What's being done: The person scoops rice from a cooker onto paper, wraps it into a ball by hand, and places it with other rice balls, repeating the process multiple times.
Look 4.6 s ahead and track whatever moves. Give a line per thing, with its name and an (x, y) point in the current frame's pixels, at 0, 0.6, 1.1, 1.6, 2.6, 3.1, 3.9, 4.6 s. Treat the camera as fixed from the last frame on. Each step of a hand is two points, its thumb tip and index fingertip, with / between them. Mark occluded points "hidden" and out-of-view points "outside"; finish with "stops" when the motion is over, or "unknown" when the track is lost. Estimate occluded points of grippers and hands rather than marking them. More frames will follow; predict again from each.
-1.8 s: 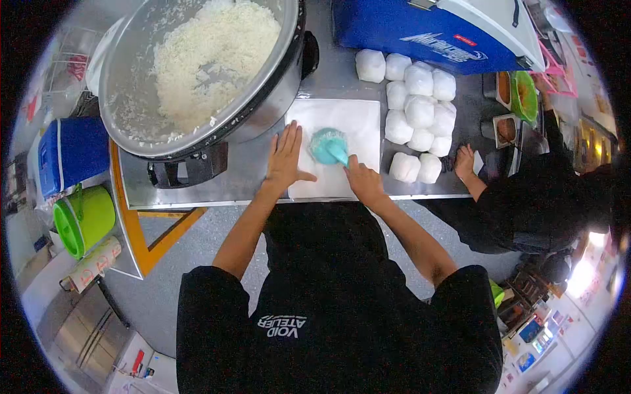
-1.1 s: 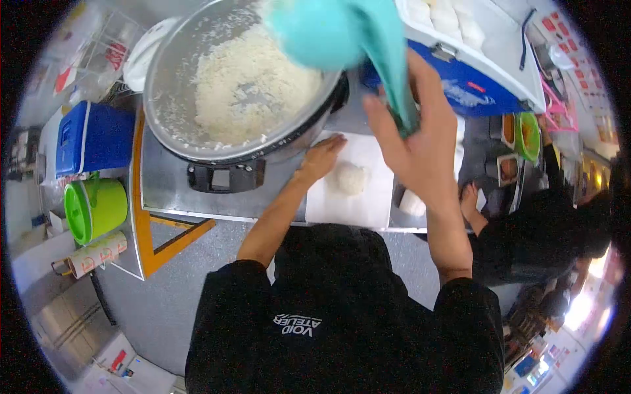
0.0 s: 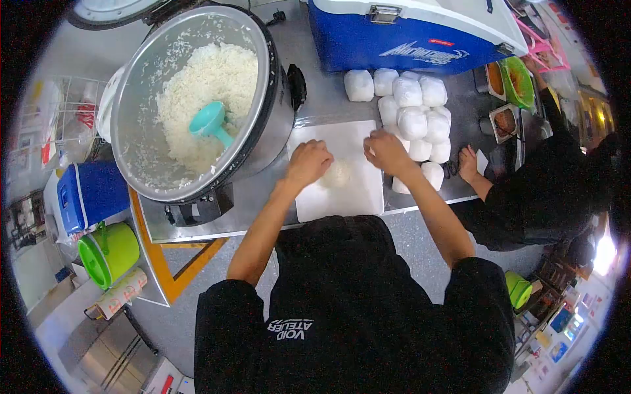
white paper rice wrapper: (337, 170) (343, 183) (344, 190) (347, 180) (332, 167) (331, 173) (388, 178) (434, 157)
left hand: (328, 162)/(328, 163) (335, 196)/(338, 176) (340, 201)/(338, 189) (328, 168)/(323, 168) (313, 163)/(314, 142) (327, 188)/(324, 173) (372, 195)/(368, 171) (388, 205)/(394, 185)
right hand: (371, 156)/(367, 146) (380, 164)/(387, 148) (381, 188)/(376, 192) (381, 175)/(385, 179) (348, 154)/(349, 151) (336, 177)/(345, 173) (384, 185)/(403, 167) (443, 159)/(450, 155)

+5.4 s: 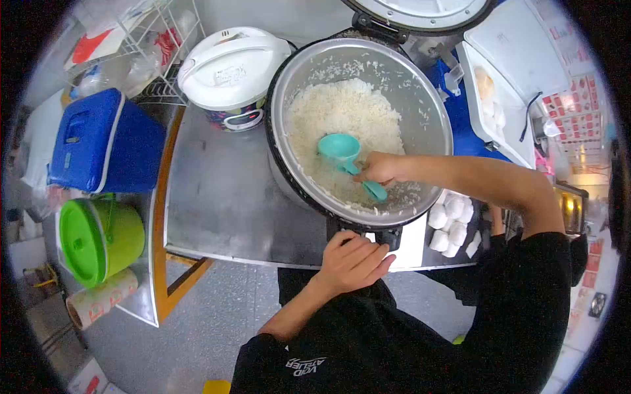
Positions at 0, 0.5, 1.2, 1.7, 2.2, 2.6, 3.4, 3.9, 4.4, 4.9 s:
teal plastic rice scoop: (342, 152) (321, 126) (364, 140) (333, 185) (409, 170) (414, 223) (429, 205) (370, 134) (368, 164) (368, 164)
portion of white rice: hidden hidden hidden hidden (406, 174) (412, 220) (405, 233) (405, 233) (405, 233) hidden
left hand: (388, 254)/(385, 249) (394, 253)/(375, 253) (386, 257)/(371, 254) (385, 263)/(374, 257) (394, 294)/(388, 291) (379, 253)/(380, 210) (384, 217)/(388, 204) (395, 208)/(397, 201) (409, 220)/(406, 221) (405, 250)/(412, 235)
right hand: (353, 181)/(366, 180) (350, 133)/(353, 124) (379, 144)/(387, 140) (354, 185)/(363, 177) (442, 174)/(440, 192) (434, 233)/(435, 232) (455, 237)/(459, 227) (434, 151)/(426, 136) (425, 221)/(422, 207) (427, 232)/(433, 224)

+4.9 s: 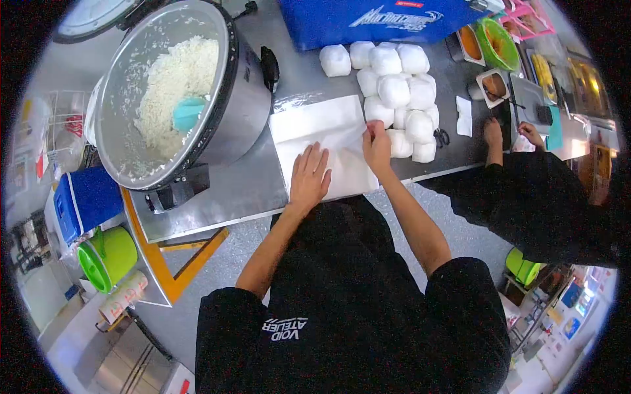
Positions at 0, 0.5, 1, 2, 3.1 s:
white paper rice wrapper: (330, 156) (329, 162) (329, 152) (314, 145) (334, 102)
left hand: (328, 172)/(326, 150) (331, 177)/(327, 162) (317, 141)/(313, 139) (300, 141)/(297, 133) (325, 150)/(300, 125)
right hand: (366, 138)/(369, 125) (368, 166)/(367, 166) (362, 140)/(368, 143) (330, 135)/(330, 136) (328, 107)/(345, 86)

